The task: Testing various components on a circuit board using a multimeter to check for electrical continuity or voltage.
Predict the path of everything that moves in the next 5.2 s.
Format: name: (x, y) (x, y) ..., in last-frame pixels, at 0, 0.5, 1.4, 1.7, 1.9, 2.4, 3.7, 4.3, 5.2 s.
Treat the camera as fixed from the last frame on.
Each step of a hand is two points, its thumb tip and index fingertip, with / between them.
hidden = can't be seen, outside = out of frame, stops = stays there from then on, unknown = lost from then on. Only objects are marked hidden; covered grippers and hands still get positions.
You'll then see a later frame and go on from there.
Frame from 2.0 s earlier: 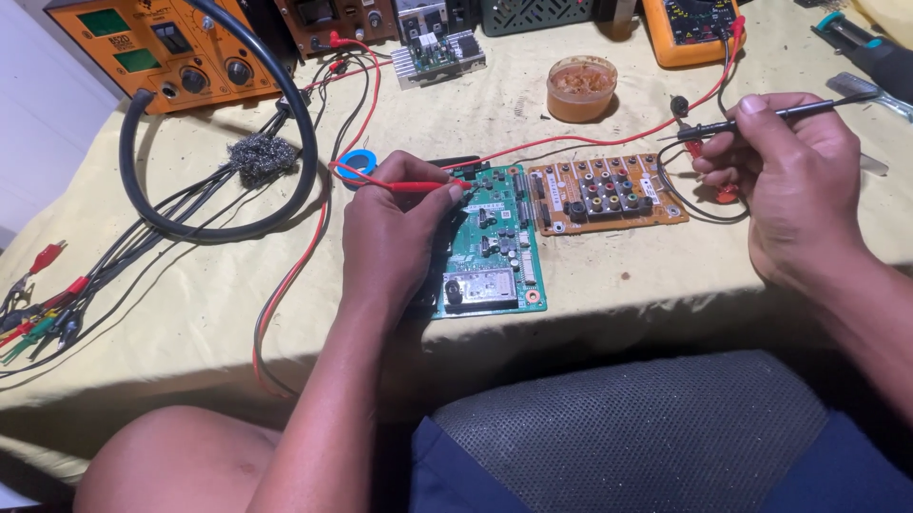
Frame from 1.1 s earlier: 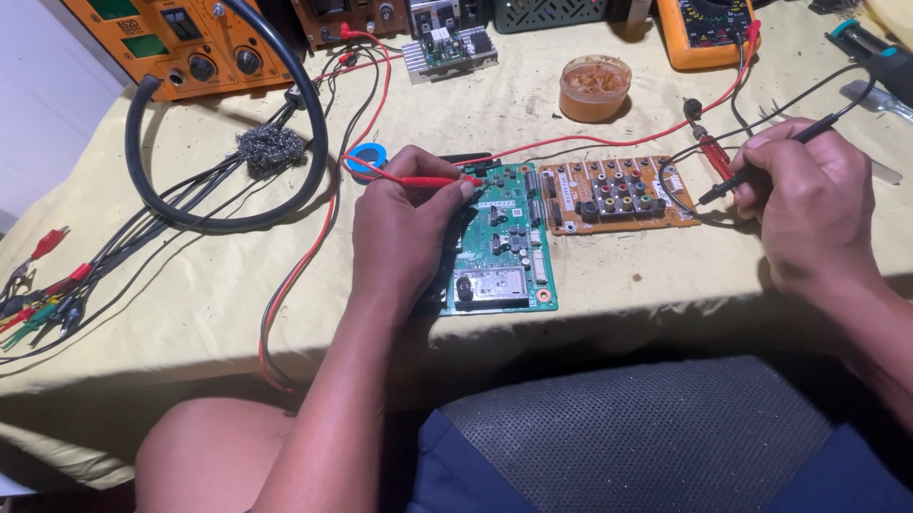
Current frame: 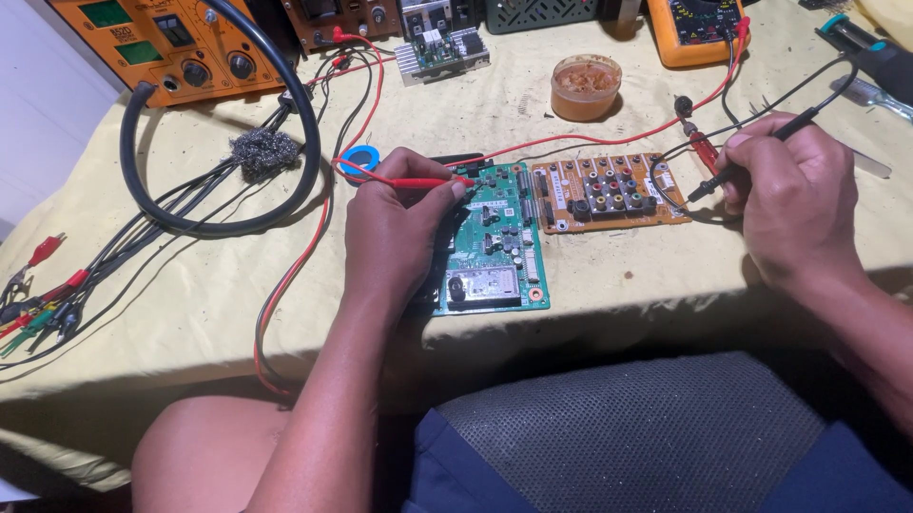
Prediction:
black multimeter probe: (752, 157) (750, 157) (774, 136) (757, 136) (734, 141) (725, 145) (718, 151) (732, 140) (752, 132)
right hand: (748, 142)/(733, 156) (744, 144)/(729, 159) (761, 122)/(756, 130) (738, 118)/(738, 129) (711, 125)/(711, 132) (698, 134)/(690, 144) (694, 145)/(680, 156) (706, 127)/(697, 133) (733, 115)/(713, 119)

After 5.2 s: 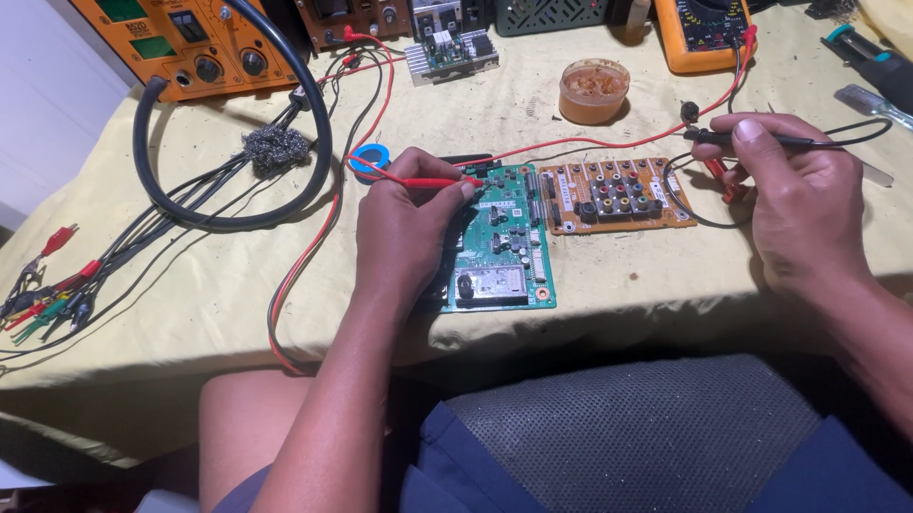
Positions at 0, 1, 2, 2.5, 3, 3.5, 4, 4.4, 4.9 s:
red multimeter probe: (435, 182) (436, 181) (436, 179) (408, 171) (350, 164) (344, 169) (349, 172) stops
black multimeter probe: (756, 140) (750, 143) (737, 145) (735, 145) (733, 145) (733, 142) (734, 145) (731, 146) (724, 142)
left hand: (471, 187)/(463, 192) (470, 185)/(464, 191) (469, 181)/(463, 189) (443, 166)/(427, 174) (384, 166)/(369, 156) (371, 170)/(352, 163) (375, 177)/(359, 163) (375, 178)/(358, 166) (381, 174)/(373, 170)
right hand: (738, 122)/(718, 126) (738, 124)/(713, 129) (733, 130)/(705, 131) (731, 134)/(703, 134) (727, 132)/(702, 136) (727, 132)/(698, 131) (727, 134)/(699, 131) (722, 135)/(696, 131) (728, 130)/(697, 126)

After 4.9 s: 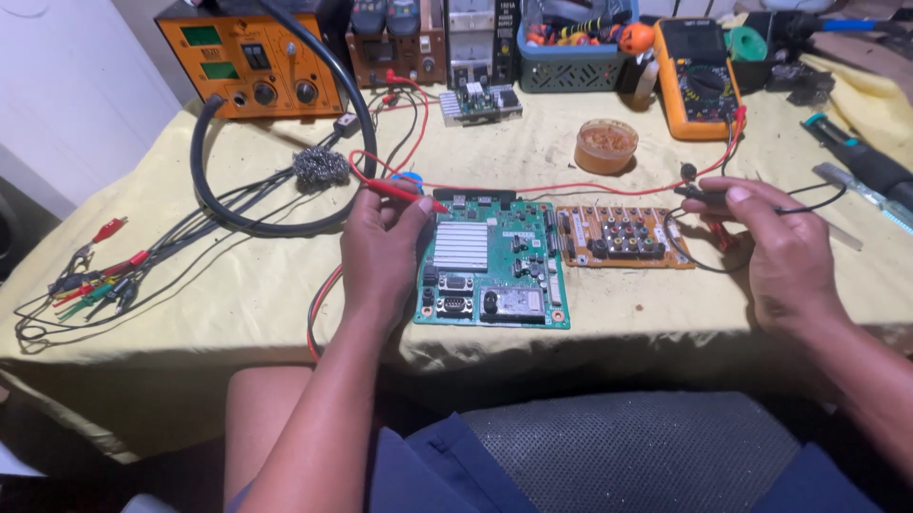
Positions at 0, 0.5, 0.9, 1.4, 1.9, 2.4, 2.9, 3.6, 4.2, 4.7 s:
black multimeter probe: (728, 201) (662, 206) (616, 243) (605, 251) stops
left hand: (426, 201)/(419, 197) (430, 182)/(426, 178) (429, 190)/(428, 190) (428, 201)/(429, 201) stops
right hand: (731, 191)/(704, 185) (649, 219)/(628, 183) (608, 256)/(593, 218) (603, 260)/(577, 228) (605, 260)/(577, 234) stops

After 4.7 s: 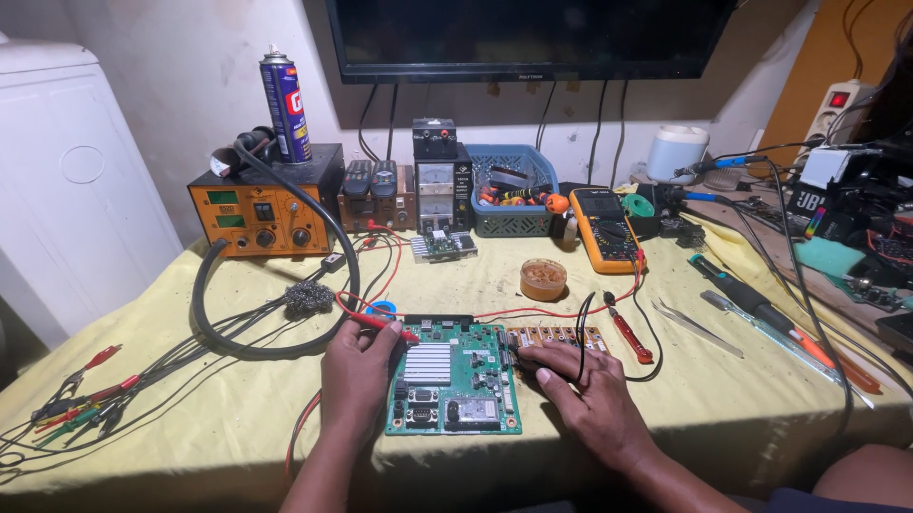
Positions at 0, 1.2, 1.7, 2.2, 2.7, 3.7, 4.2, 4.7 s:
red multimeter probe: (384, 326) (383, 327) (385, 327) (382, 326) (380, 325) (383, 323) (405, 326) (429, 341)
left hand: (396, 324)/(398, 321) (396, 324)/(398, 328) (397, 325)/(398, 324) (392, 320)/(395, 325) (386, 317)/(392, 330) (390, 320)/(391, 321) (413, 326)/(414, 328) (437, 336)/(435, 339)

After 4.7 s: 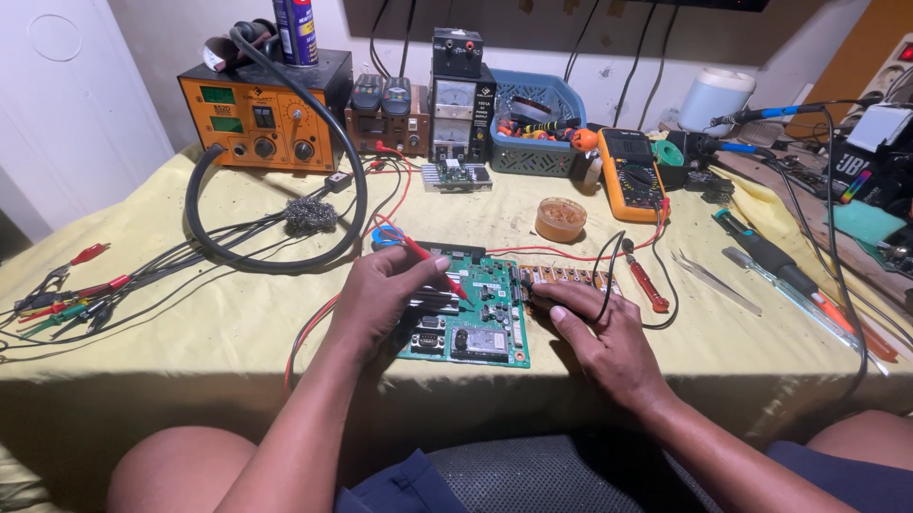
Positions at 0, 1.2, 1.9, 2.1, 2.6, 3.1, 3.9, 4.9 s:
red multimeter probe: (437, 268) (387, 281) (418, 275) (433, 272) (416, 269) stops
left hand: (448, 260)/(445, 265) (392, 270)/(399, 279) (430, 269)/(433, 280) (447, 281)/(450, 276) (439, 294)/(439, 284) (374, 318)/(377, 301) (367, 321)/(377, 304) (366, 321)/(377, 303)
right hand: (557, 309)/(532, 286) (556, 307)/(535, 286) (556, 307)/(535, 287) (555, 307)/(535, 287) (557, 308)/(534, 287) (558, 299)/(541, 277) (565, 295)/(544, 303) (565, 297)/(546, 307)

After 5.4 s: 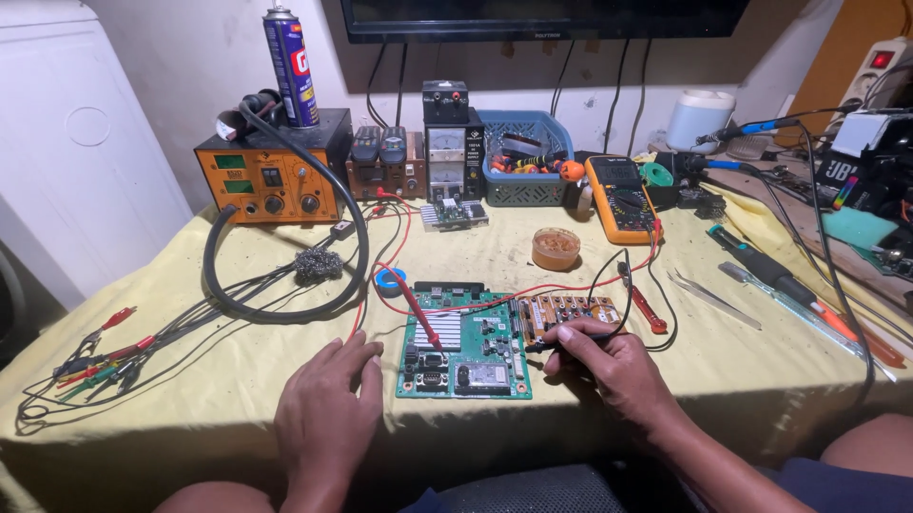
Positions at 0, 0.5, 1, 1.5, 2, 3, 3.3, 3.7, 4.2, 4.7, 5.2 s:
black multimeter probe: (569, 341) (568, 342) (570, 342) (569, 342) (570, 341) (569, 341) (568, 343) (568, 341) (568, 342) (581, 334) (591, 321)
right hand: (560, 329)/(543, 343) (560, 330)/(542, 343) (559, 328)/(543, 343) (559, 329)/(542, 343) (558, 329)/(542, 343) (559, 330)/(544, 343) (559, 331)/(544, 343) (561, 329)/(545, 343) (559, 330)/(544, 343) (586, 315)/(559, 328) (581, 314)/(571, 314)

